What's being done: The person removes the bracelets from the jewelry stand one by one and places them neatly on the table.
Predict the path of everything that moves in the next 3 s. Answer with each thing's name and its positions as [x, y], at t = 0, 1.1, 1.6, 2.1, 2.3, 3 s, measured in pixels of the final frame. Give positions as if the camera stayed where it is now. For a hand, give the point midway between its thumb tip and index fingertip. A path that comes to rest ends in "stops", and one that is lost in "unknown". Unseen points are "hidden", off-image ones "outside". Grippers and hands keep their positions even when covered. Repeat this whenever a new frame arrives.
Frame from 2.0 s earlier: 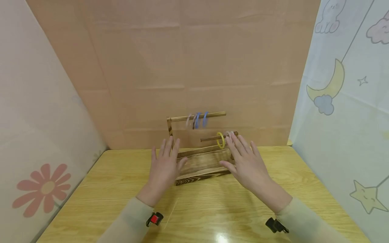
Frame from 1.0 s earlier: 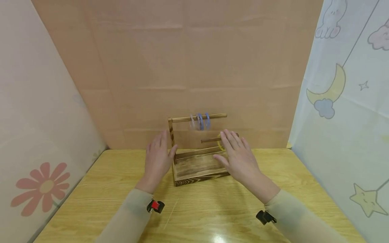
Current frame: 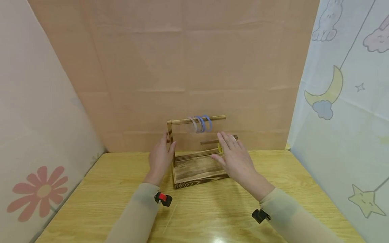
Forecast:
right hand: [218, 146] [215, 133] [213, 128] [211, 128] [211, 128] [209, 131]

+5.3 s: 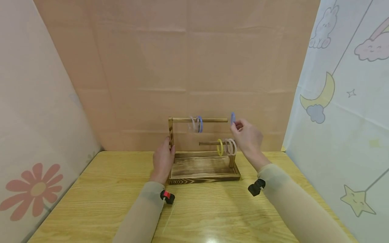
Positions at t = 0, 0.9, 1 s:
blue bracelet: [233, 121] [231, 134] [228, 137]
right hand: [237, 126] [238, 142] [236, 145]

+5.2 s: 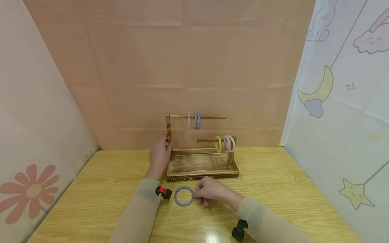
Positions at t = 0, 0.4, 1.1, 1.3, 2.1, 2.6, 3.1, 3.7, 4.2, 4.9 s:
right hand: [196, 201] [196, 201] [198, 180] [201, 170] [208, 140] [209, 128] [205, 124] [205, 124] [202, 125] [199, 128]

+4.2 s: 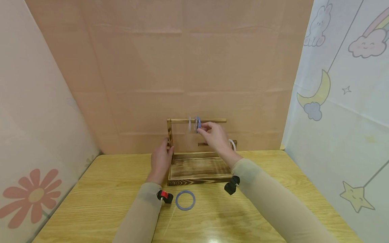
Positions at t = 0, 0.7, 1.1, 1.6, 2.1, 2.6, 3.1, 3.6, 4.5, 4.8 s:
blue bracelet: [199, 125] [198, 125] [196, 124] [197, 124] [200, 123] [207, 122] [214, 122] [221, 123] [230, 125] [232, 126]
right hand: [201, 128] [198, 131] [197, 131] [198, 130] [201, 127] [208, 127] [215, 127] [222, 127] [234, 129] [236, 130]

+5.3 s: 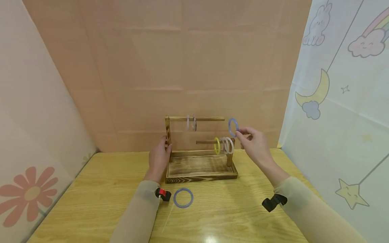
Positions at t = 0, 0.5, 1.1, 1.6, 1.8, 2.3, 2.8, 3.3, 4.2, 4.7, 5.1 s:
blue bracelet: [233, 128] [226, 135] [215, 152] [209, 165] [207, 168] [205, 176] [204, 187] [204, 191] [203, 194] stops
right hand: [239, 133] [235, 141] [225, 156] [217, 166] [216, 169] [214, 177] [212, 186] [211, 190] stops

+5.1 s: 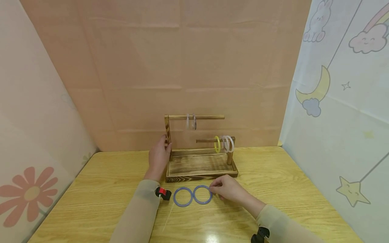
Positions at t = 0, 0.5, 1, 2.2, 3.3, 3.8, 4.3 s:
right hand: [213, 193] [213, 183] [211, 162] [204, 131] [200, 124] [199, 126] [196, 125]

